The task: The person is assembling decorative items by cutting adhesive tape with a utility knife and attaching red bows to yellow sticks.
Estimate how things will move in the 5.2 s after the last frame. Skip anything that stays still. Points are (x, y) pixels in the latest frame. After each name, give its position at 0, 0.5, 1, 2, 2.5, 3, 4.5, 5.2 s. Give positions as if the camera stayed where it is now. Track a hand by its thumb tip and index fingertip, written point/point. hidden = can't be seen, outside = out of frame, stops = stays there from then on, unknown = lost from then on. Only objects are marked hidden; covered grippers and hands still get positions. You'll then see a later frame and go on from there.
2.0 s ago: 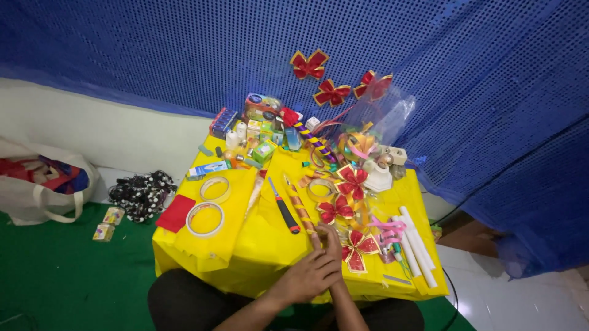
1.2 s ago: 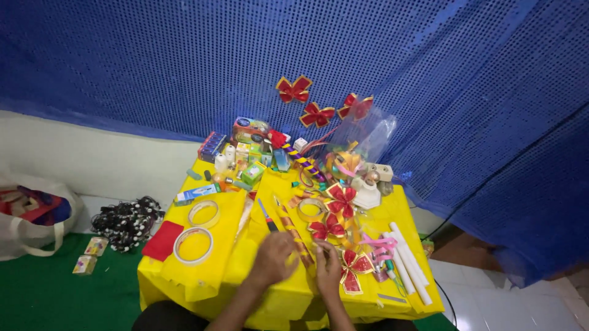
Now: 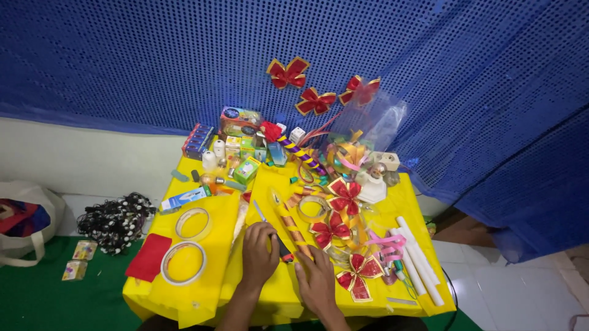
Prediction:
yellow stick with orange spiral ribbon: (294, 230) (282, 228) (282, 232) (279, 236) (280, 239) (278, 237) (279, 245) (282, 243)
left hand: (275, 235)/(276, 233) (288, 241)/(290, 231) (284, 241)/(285, 236) (273, 235)/(273, 229) (273, 236)/(274, 227) (273, 237)/(273, 221) (277, 240)/(273, 222) (285, 241)/(281, 230)
right hand: (298, 263)/(296, 252) (303, 275)/(292, 260) (311, 270)/(297, 263) (310, 268)/(296, 261) (309, 266)/(296, 264) (306, 270)/(296, 266) (324, 269)/(300, 271) (313, 265)/(292, 264)

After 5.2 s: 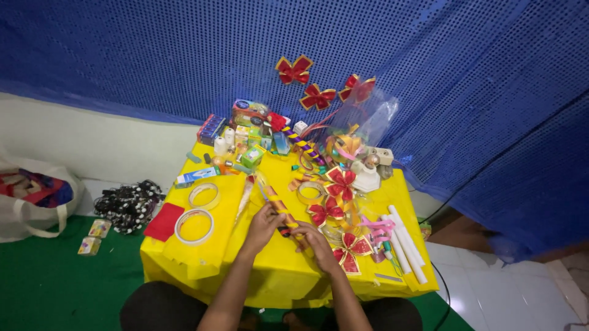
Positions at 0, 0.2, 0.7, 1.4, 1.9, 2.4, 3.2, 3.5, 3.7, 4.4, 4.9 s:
yellow stick with orange spiral ribbon: (283, 211) (285, 210) (300, 206) (292, 211) stops
red bow with gold trim: (350, 251) (350, 251) (350, 251) (350, 251) (345, 253) (346, 239) (292, 234) stops
left hand: (285, 214)/(282, 206) (286, 218)/(282, 205) (278, 214)/(278, 204) (280, 212)/(282, 210) (283, 230)/(287, 225) (316, 251)/(318, 245) (289, 233)/(289, 226) stops
right hand: (308, 231)/(290, 232) (308, 219)/(291, 228) (299, 223)/(297, 225) (368, 250)/(363, 249) (359, 245)/(348, 257) (360, 238)/(346, 242) (304, 244)/(303, 237) (300, 239)/(302, 237) (300, 238)/(300, 235) (299, 240)/(301, 229) (297, 242)/(300, 231)

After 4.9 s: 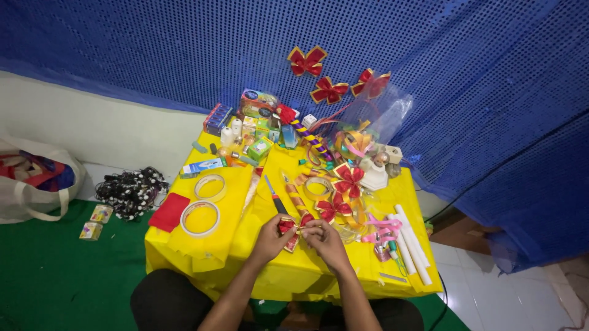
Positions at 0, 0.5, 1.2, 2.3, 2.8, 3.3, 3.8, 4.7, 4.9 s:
yellow stick with orange spiral ribbon: (300, 205) (300, 205) (302, 211) (330, 123) (348, 119) (347, 121) (345, 134) (353, 129) (354, 128)
red bow with gold trim: (296, 229) (313, 223) (356, 198) (360, 124) (370, 125) (365, 120) (374, 120) stops
left hand: (295, 229)/(293, 220) (317, 221)/(316, 215) (320, 208)/(307, 212) (328, 140)/(313, 108) (343, 143)/(341, 122) (340, 144)/(341, 125) (336, 149)/(347, 138) (344, 147)/(349, 133) (347, 147)/(351, 133)
right hand: (304, 236)/(307, 225) (322, 226)/(326, 220) (362, 203)/(365, 201) (363, 131)/(370, 130) (368, 134)/(374, 135) (369, 137)/(371, 132) (378, 141)/(378, 134) (373, 147)/(377, 137) (372, 146)/(376, 136)

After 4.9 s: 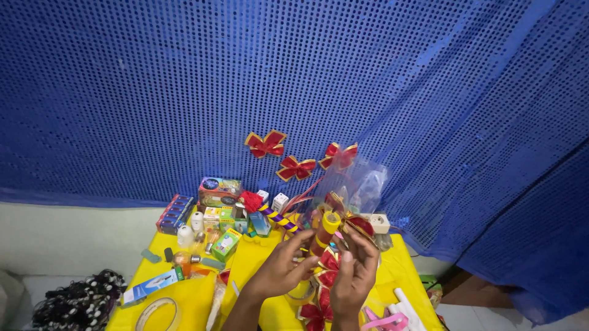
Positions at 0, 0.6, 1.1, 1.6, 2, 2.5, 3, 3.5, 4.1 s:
yellow stick with orange spiral ribbon: (320, 243) (324, 242) (325, 240) (333, 233) (334, 236) (338, 255) (331, 253) (328, 253) (326, 252)
red bow with gold trim: (347, 219) (347, 218) (346, 217) (346, 216) (343, 216) (347, 226) (329, 228) stops
left hand: (318, 255)/(322, 231) (322, 256)/(324, 231) (323, 256)/(323, 230) (325, 253)/(324, 228) (323, 250)/(321, 235) (335, 268)/(323, 243) (332, 264)/(327, 234) (328, 262)/(327, 238) (325, 260)/(324, 247)
right hand: (349, 252)/(351, 237) (348, 252)/(353, 237) (346, 252)/(351, 237) (328, 256)/(349, 232) (331, 250)/(354, 237) (359, 253)/(372, 230) (344, 254)/(358, 235) (339, 255)/(348, 238) (338, 254)/(347, 234)

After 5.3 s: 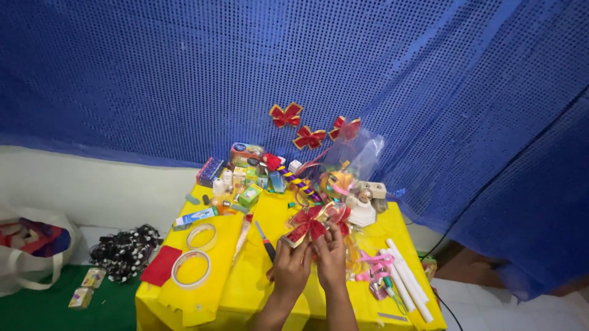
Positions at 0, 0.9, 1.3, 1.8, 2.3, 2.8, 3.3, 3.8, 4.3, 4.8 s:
red bow with gold trim: (311, 223) (324, 218) (325, 219) (328, 217) (332, 221) (339, 229) (336, 228) (330, 222) (321, 218) (316, 217)
left hand: (311, 246)/(309, 231) (300, 274)/(302, 261) (300, 268)/(299, 254) (301, 276)/(298, 266) (303, 279)/(295, 268) (298, 274)/(295, 266) (298, 272)/(295, 265) (295, 272)/(293, 269) (292, 272)/(295, 264) (297, 278)/(294, 259)
right hand: (317, 234)/(322, 222) (322, 227)/(321, 230) (298, 264)/(299, 258) (301, 266)/(298, 256) (307, 268)/(302, 261) (305, 266)/(301, 255) (303, 265)/(300, 255) (303, 248)/(303, 255) (303, 245)/(304, 249) (300, 244)/(304, 244)

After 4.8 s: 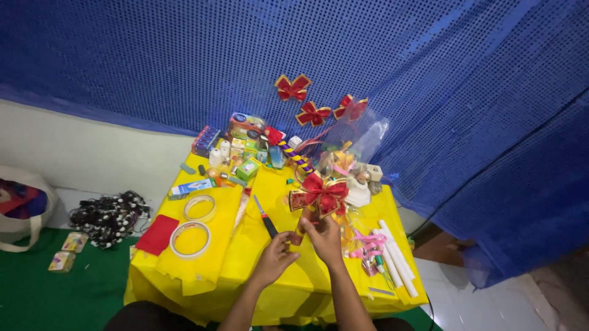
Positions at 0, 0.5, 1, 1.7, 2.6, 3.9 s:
yellow stick with orange spiral ribbon: (306, 219) (343, 179) (336, 170) (389, 192) (373, 220) (370, 214)
red bow with gold trim: (320, 194) (357, 156) (343, 148) (387, 170) (360, 217) (357, 216)
left hand: (298, 252)/(294, 234) (295, 249)/(295, 241) (297, 249)/(297, 246) stops
right hand: (304, 220)/(307, 220) (332, 180)/(335, 180) (326, 165)/(329, 164) (389, 192)/(387, 190) (375, 218)/(375, 218) (371, 213)/(370, 209)

